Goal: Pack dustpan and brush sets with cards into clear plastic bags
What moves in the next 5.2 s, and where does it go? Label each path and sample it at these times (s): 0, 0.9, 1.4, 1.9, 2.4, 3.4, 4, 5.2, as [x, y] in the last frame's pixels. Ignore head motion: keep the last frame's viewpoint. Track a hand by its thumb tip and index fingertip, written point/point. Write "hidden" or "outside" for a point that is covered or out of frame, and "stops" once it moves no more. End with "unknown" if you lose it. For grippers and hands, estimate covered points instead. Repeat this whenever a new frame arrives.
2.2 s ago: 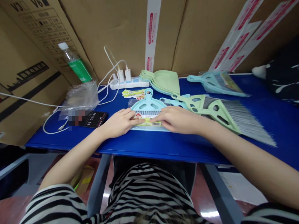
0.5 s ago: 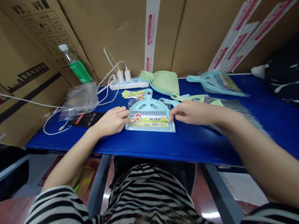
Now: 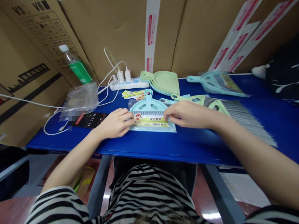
left hand: [129, 124]/[134, 124] [134, 131]/[142, 129] [128, 126]/[135, 126] [126, 122]/[127, 128] [126, 122]/[129, 127] [135, 130]/[142, 129] [133, 129]/[143, 127] [125, 121]/[129, 126]
right hand: [169, 117]/[164, 125] [162, 121]/[149, 124] [172, 119]/[159, 125] [178, 116]/[169, 125] [177, 117]/[169, 125] [162, 121]/[150, 123] [165, 121]/[152, 125] [174, 118]/[172, 125]

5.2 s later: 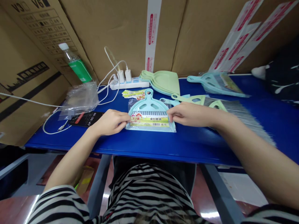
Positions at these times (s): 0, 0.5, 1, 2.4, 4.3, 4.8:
bagged blue dustpan and brush set: [150, 114] [150, 114] [150, 114] [149, 105] [212, 80] [214, 81]
left hand: [125, 120]/[129, 126] [126, 121]/[130, 125] [128, 119]/[129, 122] [128, 125]/[136, 126] [130, 123]/[135, 124] [131, 123]/[136, 124]
right hand: [174, 117]/[173, 125] [170, 119]/[175, 121] [171, 117]/[172, 120] [152, 109]/[150, 104] [220, 79]/[220, 75] [207, 81]/[206, 82]

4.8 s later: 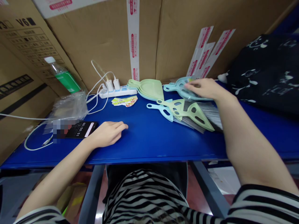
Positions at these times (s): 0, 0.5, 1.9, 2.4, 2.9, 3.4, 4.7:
green brush with grey bristles: [205, 116] [205, 116] [205, 116] [205, 116] [205, 116] [201, 119] [198, 119]
left hand: [121, 130]/[126, 131] [121, 130]/[126, 131] [121, 131]/[125, 132] [121, 130]/[125, 132] [122, 132]/[126, 133] [128, 128]/[133, 126] unknown

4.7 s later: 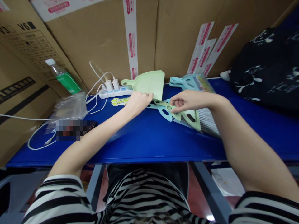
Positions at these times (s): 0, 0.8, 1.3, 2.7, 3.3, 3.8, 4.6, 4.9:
green dustpan: hidden [139, 125] [140, 127] [141, 132] [141, 132] [140, 132] [138, 132] [137, 132]
green brush with grey bristles: [197, 119] [164, 128] [155, 127] [144, 134] [140, 132] [139, 132] [135, 131] [133, 130]
green brush with grey bristles: [178, 112] [178, 112] [178, 112] [178, 112] [178, 112] [178, 112] [178, 112] [178, 103]
blue brush with grey bristles: [167, 114] [167, 114] [167, 114] [167, 114] [167, 114] [167, 114] [161, 112] [167, 115]
right hand: [169, 113]/[175, 110] [138, 122]/[137, 120] [135, 128]/[132, 124] [139, 128]/[135, 124] [139, 143]/[127, 123] unknown

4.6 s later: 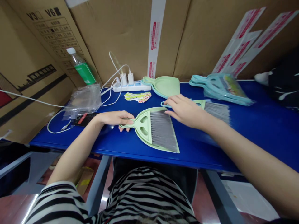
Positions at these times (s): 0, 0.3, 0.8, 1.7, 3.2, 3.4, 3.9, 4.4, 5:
green dustpan: [156, 129] [154, 129] [151, 125] [150, 125] [151, 124] [152, 125] stops
green brush with grey bristles: [152, 128] [150, 127] [148, 124] [147, 123] [148, 123] [148, 124] stops
green brush with grey bristles: [202, 105] [204, 103] [208, 104] [205, 107] stops
blue brush with grey bristles: [180, 111] [185, 116] [188, 113] hidden [185, 108] stops
yellow printed card: hidden hidden hidden [139, 97] [143, 97] [153, 101] [153, 107] [151, 118] [154, 122]
left hand: [138, 126]/[129, 129] [136, 123]/[127, 127] [134, 119]/[125, 124] [136, 112]/[135, 115] [135, 116]/[132, 119] [135, 116]/[133, 119] [137, 116]/[134, 119] stops
right hand: [162, 113]/[160, 108] [173, 108]/[169, 107] [175, 107]/[171, 107] [162, 117]/[162, 118] [152, 99]/[154, 102] [157, 100]/[156, 105] [163, 114]/[153, 114] [154, 123]/[147, 117] [152, 130]/[148, 120]

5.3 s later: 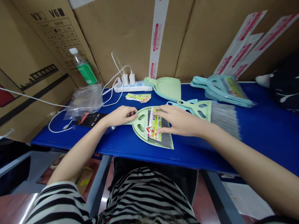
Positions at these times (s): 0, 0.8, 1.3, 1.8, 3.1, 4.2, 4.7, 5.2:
green dustpan: [152, 127] [153, 128] [153, 130] [153, 133] [153, 133] [160, 131] [161, 131] [161, 125]
green brush with grey bristles: [148, 126] [148, 127] [148, 128] [149, 130] [149, 130] [155, 128] [157, 128] [157, 121]
yellow printed card: [155, 124] [157, 128] [156, 128] [157, 130] [157, 130] [166, 129] [169, 130] [169, 123]
clear plastic bag: [86, 100] [86, 100] [86, 100] [86, 100] [86, 100] [99, 111] [101, 112] [102, 112]
left hand: [138, 117]/[137, 119] [139, 117]/[138, 119] [139, 118]/[138, 121] [140, 120]/[139, 122] [107, 104]/[107, 104] [126, 109]/[130, 110] [126, 109]/[131, 110] [124, 112]/[122, 108]
right hand: [153, 132]/[149, 118] [156, 134]/[150, 116] [157, 125]/[156, 115] [164, 112]/[162, 112] [162, 110]/[161, 114] [166, 108]/[165, 115] [165, 108]/[170, 114] [168, 102]/[172, 109]

